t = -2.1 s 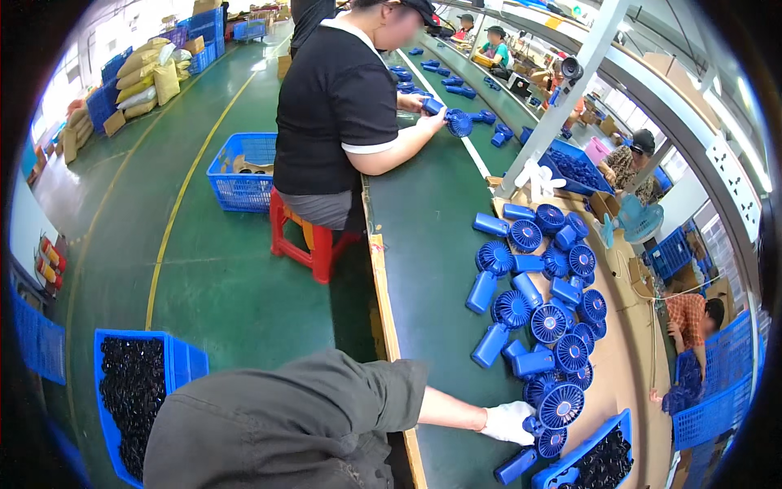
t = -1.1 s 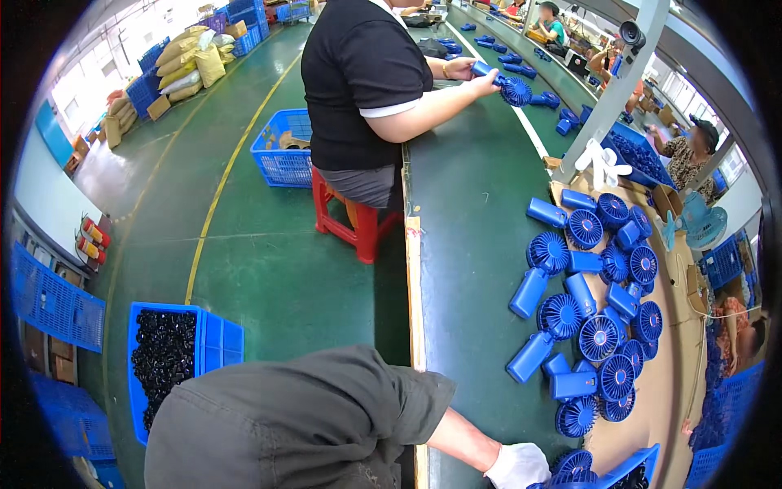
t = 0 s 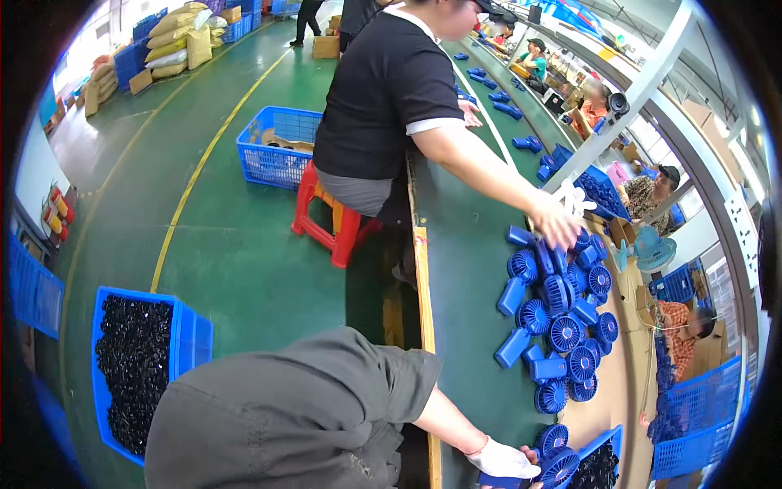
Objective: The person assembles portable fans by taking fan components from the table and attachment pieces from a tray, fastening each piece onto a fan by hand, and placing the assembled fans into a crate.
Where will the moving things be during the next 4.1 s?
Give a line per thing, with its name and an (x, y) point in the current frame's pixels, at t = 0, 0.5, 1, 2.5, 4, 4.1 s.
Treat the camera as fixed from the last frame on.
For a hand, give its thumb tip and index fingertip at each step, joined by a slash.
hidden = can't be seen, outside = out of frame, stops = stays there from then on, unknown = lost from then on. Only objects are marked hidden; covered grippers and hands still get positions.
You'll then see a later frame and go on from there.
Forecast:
blue portable fan: (545, 472) outside (535, 484) outside hidden hidden
blue portable fan: (549, 391) (549, 391) (549, 391) (548, 386) (522, 403) (528, 388)
left hand: (537, 474)/(529, 488) outside (526, 481)/(521, 485) (529, 384)/(554, 366) (506, 403)/(499, 394) (514, 389)/(503, 388)
right hand: (539, 469)/(535, 448) (531, 475)/(530, 447) (522, 482)/(522, 449) outside (564, 482)/(571, 480) (568, 481)/(571, 480)

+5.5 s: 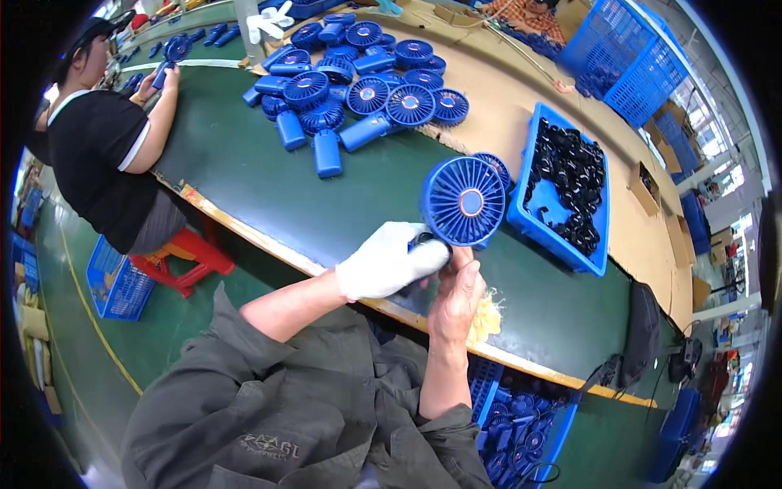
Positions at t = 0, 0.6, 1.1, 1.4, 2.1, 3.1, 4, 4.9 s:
blue portable fan: (455, 214) (487, 289) (508, 310) (498, 404) hidden hidden hidden hidden
blue portable fan: (492, 174) (492, 174) (492, 174) (492, 174) (425, 190) (390, 190) (402, 237) (466, 272)
black plastic clip: (425, 241) (454, 296) (486, 302) hidden hidden hidden hidden hidden
black plastic clip: hidden hidden hidden hidden hidden (544, 206) (383, 278) (446, 288)
left hand: (443, 245)/(440, 258) (443, 286)/(442, 311) (453, 327)/(454, 294) (477, 239)/(471, 207) (405, 216)/(406, 182) (388, 210)/(367, 211) (404, 287)/(401, 265) (422, 262)/(439, 309)
right hand: (479, 258)/(438, 245) (451, 325)/(452, 264) (503, 332)/(491, 287) (460, 406)/(471, 393) (474, 371)/(473, 372) (536, 212)/(547, 197) (426, 281)/(411, 287) (481, 320)/(437, 254)

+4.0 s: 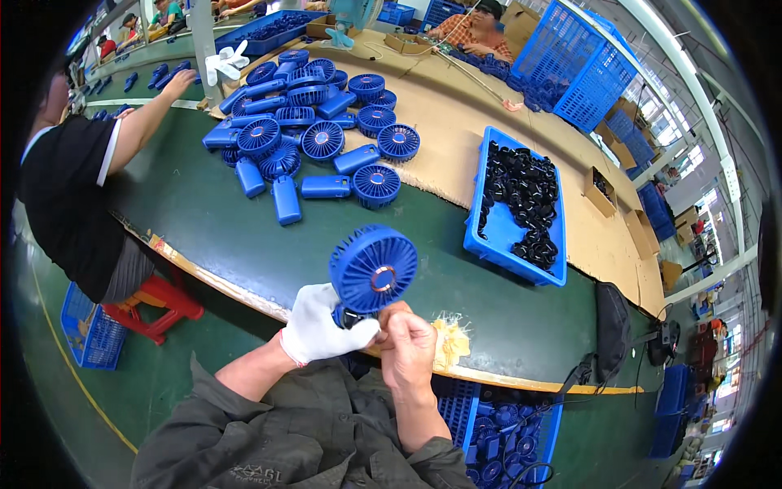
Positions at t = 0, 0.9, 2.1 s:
blue portable fan: (367, 281) (429, 308) (506, 452)
black plastic clip: (353, 318) (413, 322) hidden
left hand: (373, 324)/(368, 304) (388, 300)/(409, 341) (388, 200)/(363, 195)
right hand: (393, 316)/(380, 323) (448, 347)/(400, 291) (511, 456)/(504, 460)

